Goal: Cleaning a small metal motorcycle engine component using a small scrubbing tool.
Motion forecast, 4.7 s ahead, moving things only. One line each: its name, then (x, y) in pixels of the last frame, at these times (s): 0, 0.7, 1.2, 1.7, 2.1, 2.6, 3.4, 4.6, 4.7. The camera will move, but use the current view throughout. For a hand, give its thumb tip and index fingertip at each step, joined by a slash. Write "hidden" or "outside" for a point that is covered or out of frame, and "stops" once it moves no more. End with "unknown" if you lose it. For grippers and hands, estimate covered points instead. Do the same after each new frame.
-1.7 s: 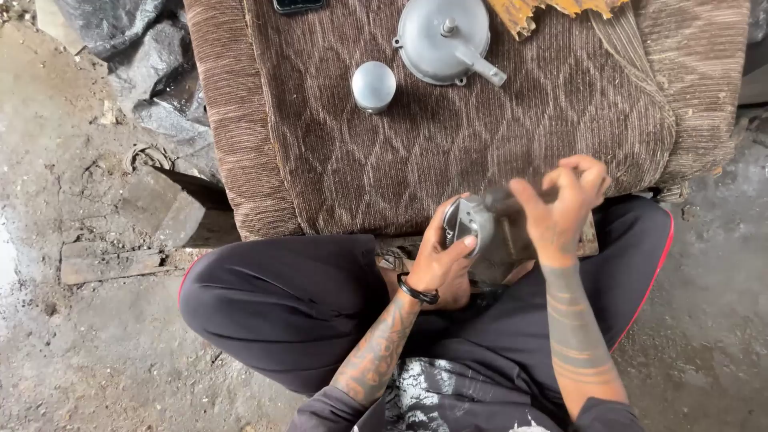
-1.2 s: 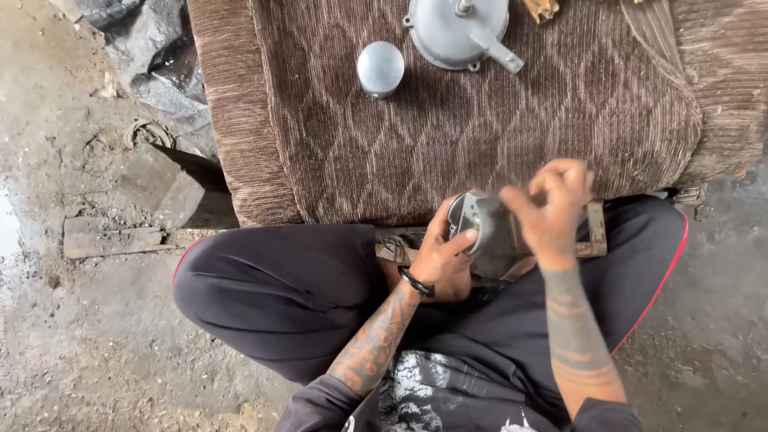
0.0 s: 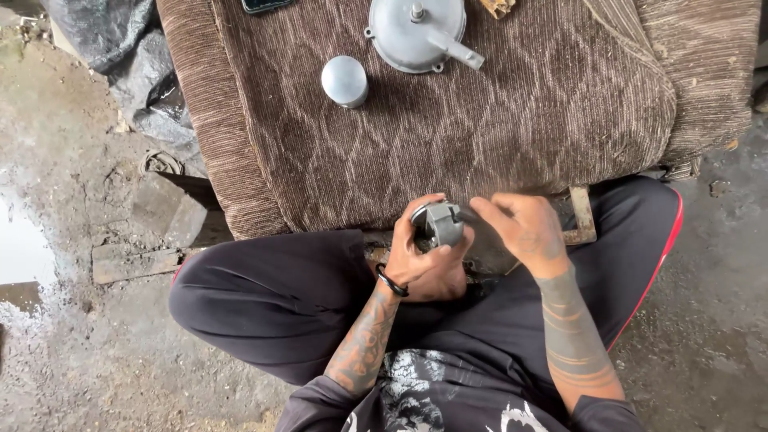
small grey metal engine component: (438, 227) (456, 241) (470, 262) (453, 176) (432, 165) (429, 167) (435, 163) stops
small dark scrubbing brush: (498, 221) (525, 218) (556, 197) (529, 130) (495, 146) (492, 150) (481, 162) (507, 140) (502, 150)
left hand: (452, 252)/(441, 193) (446, 234)/(468, 226) (475, 259)/(496, 249) (488, 146)/(452, 140) (427, 139)/(414, 143) (416, 143)/(405, 146) (437, 139)/(411, 142) (447, 143)/(418, 142) (443, 142)/(415, 141)
right hand: (473, 196)/(502, 233) (478, 213)/(509, 224) (539, 166)/(546, 197) (510, 109)/(526, 133) (461, 138)/(491, 145) (466, 140)/(494, 147) (449, 156)/(475, 163) (464, 133)/(496, 137) (450, 150)/(481, 150)

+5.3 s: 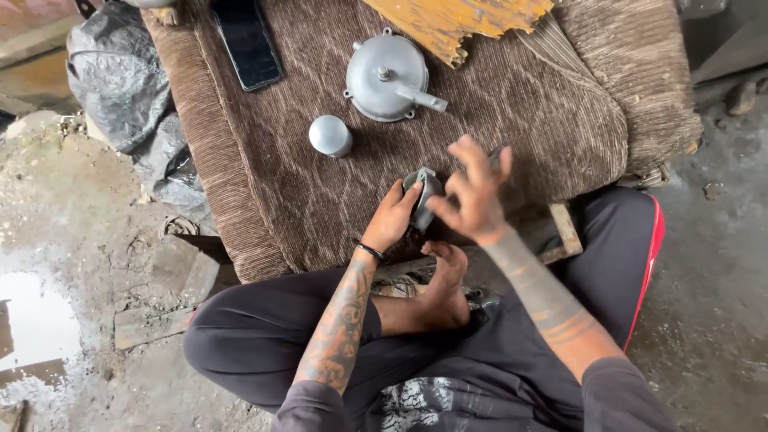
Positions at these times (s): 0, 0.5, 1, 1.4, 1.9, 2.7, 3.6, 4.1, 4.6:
small dark scrubbing brush: (466, 182) (485, 171) (472, 179) (474, 179) (481, 166) (478, 178) (476, 175) (479, 174) (483, 167)
right hand: (418, 196)/(449, 191) (443, 176)/(480, 171) (429, 189)/(461, 190) (430, 187)/(465, 186) (440, 169)/(473, 171) (439, 169)/(471, 173) (439, 179)/(470, 180) (445, 176)/(472, 182) (455, 159)/(474, 171)

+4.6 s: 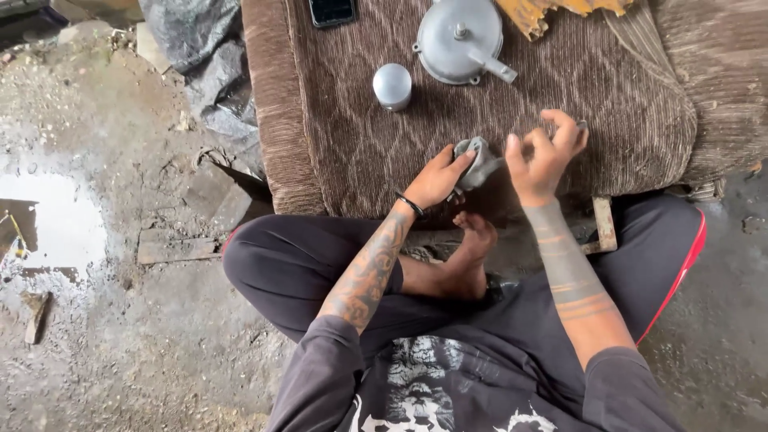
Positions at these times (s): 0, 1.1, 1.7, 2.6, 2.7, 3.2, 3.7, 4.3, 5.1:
small grey metal engine component: (475, 163) (474, 163) (474, 159) (472, 178) (474, 176) (472, 172) (474, 169) (478, 184) (479, 165)
small dark scrubbing brush: (536, 145) (535, 150) (531, 150) (546, 150) (542, 155) (537, 146) (521, 151) (523, 156) (541, 147)
left hand: (477, 148)/(453, 145) (482, 147)/(457, 145) (483, 144)/(457, 142) (510, 167)/(468, 164) (502, 180)/(458, 160) (479, 158)/(455, 160) (475, 139)/(466, 157) (470, 170)/(466, 168) (478, 184)/(473, 141)
right hand: (510, 132)/(526, 149) (522, 129)/(530, 150) (516, 132)/(520, 152) (531, 130)/(536, 153) (524, 138)/(531, 161) (517, 126)/(527, 148) (507, 139)/(512, 156) (507, 137)/(513, 159) (528, 126)/(529, 145)

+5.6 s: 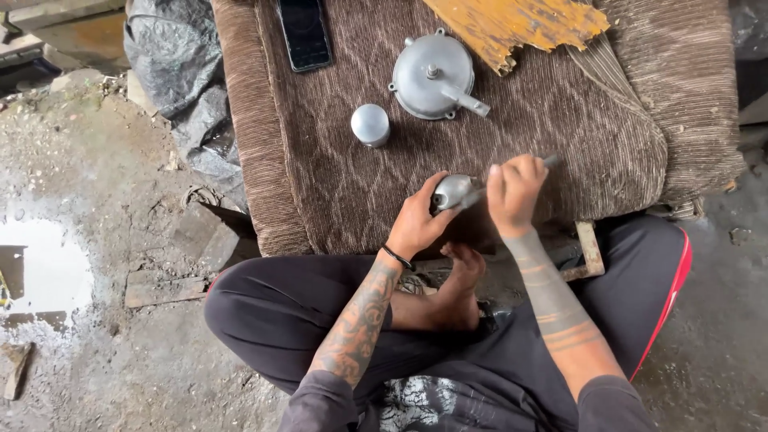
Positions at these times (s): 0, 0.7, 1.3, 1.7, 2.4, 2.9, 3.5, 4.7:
small grey metal engine component: (452, 193) (455, 211) (462, 204) (459, 203) (462, 199) (453, 196) (455, 197) (445, 197)
small dark scrubbing brush: (510, 180) (492, 185) (513, 183) (503, 182) (514, 179) (494, 179) (493, 179) (511, 169)
left hand: (456, 207)/(447, 169) (455, 222)/(461, 179) (459, 221)/(460, 178) (457, 222)/(455, 175) (450, 214)/(452, 187) (437, 214)/(447, 188) (436, 211)/(448, 190) (440, 224)/(432, 182)
right hand: (495, 165)/(496, 180) (471, 181)/(478, 195) (501, 168)/(498, 184) (490, 177)/(492, 191) (499, 165)/(504, 185) (477, 174)/(483, 194) (479, 175)/(486, 193) (493, 155)/(496, 176)

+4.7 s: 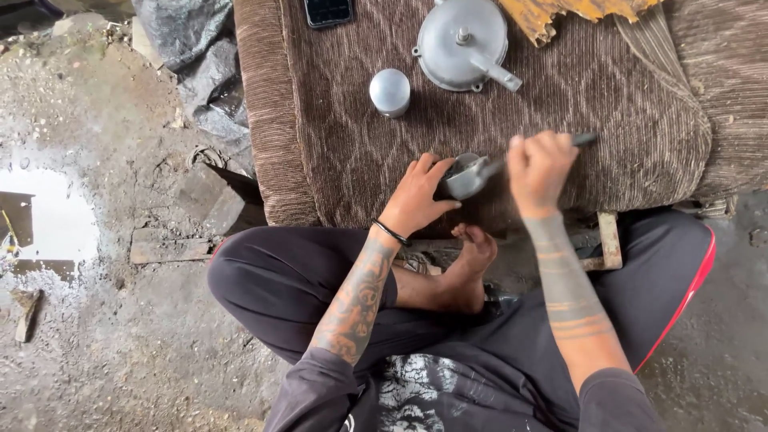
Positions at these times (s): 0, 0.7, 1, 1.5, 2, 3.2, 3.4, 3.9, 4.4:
small dark scrubbing brush: (536, 154) (532, 158) (512, 165) (506, 164) (512, 160) (510, 162) (517, 164) (556, 151) (556, 150)
left hand: (455, 207)/(450, 160) (456, 207)/(450, 163) (457, 209)/(450, 164) (456, 207)/(451, 162) (457, 207)/(450, 163) (457, 208)/(451, 163) (456, 209)/(455, 164) (445, 195)/(451, 166) (439, 184)/(450, 153)
right hand: (519, 137)/(519, 159) (504, 146)/(509, 168) (491, 160)/(497, 177) (485, 161)/(493, 179) (497, 149)/(500, 173) (493, 152)/(499, 174) (494, 158)/(503, 178) (528, 132)/(532, 156) (526, 131)/(534, 153)

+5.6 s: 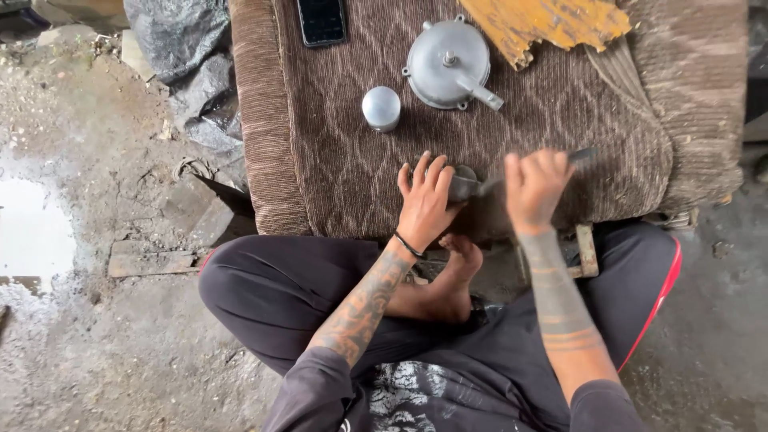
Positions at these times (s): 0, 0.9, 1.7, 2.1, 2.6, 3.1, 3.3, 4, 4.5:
small grey metal engine component: (460, 184) (439, 267) (454, 330) (469, 324) (479, 285) (431, 240) (432, 226) (440, 235) (440, 237)
small dark scrubbing brush: (536, 172) (484, 272) (586, 291) (544, 320) (566, 269) (506, 241) (521, 201) (499, 237) (527, 213)
left hand: (460, 205)/(450, 173) (420, 246)/(443, 242) (445, 287)/(483, 319) (450, 253)/(459, 252) (490, 246)/(497, 241) (422, 216)/(448, 213) (422, 205)/(441, 202) (432, 213)/(450, 228) (435, 208)/(454, 218)
right hand: (509, 156)/(519, 177) (443, 299)/(472, 278) (551, 275)/(578, 286) (505, 318)/(534, 313) (567, 253)/(562, 267) (487, 238)/(501, 244) (500, 189)/(508, 196) (459, 231)/(469, 239) (502, 203)/(508, 208)

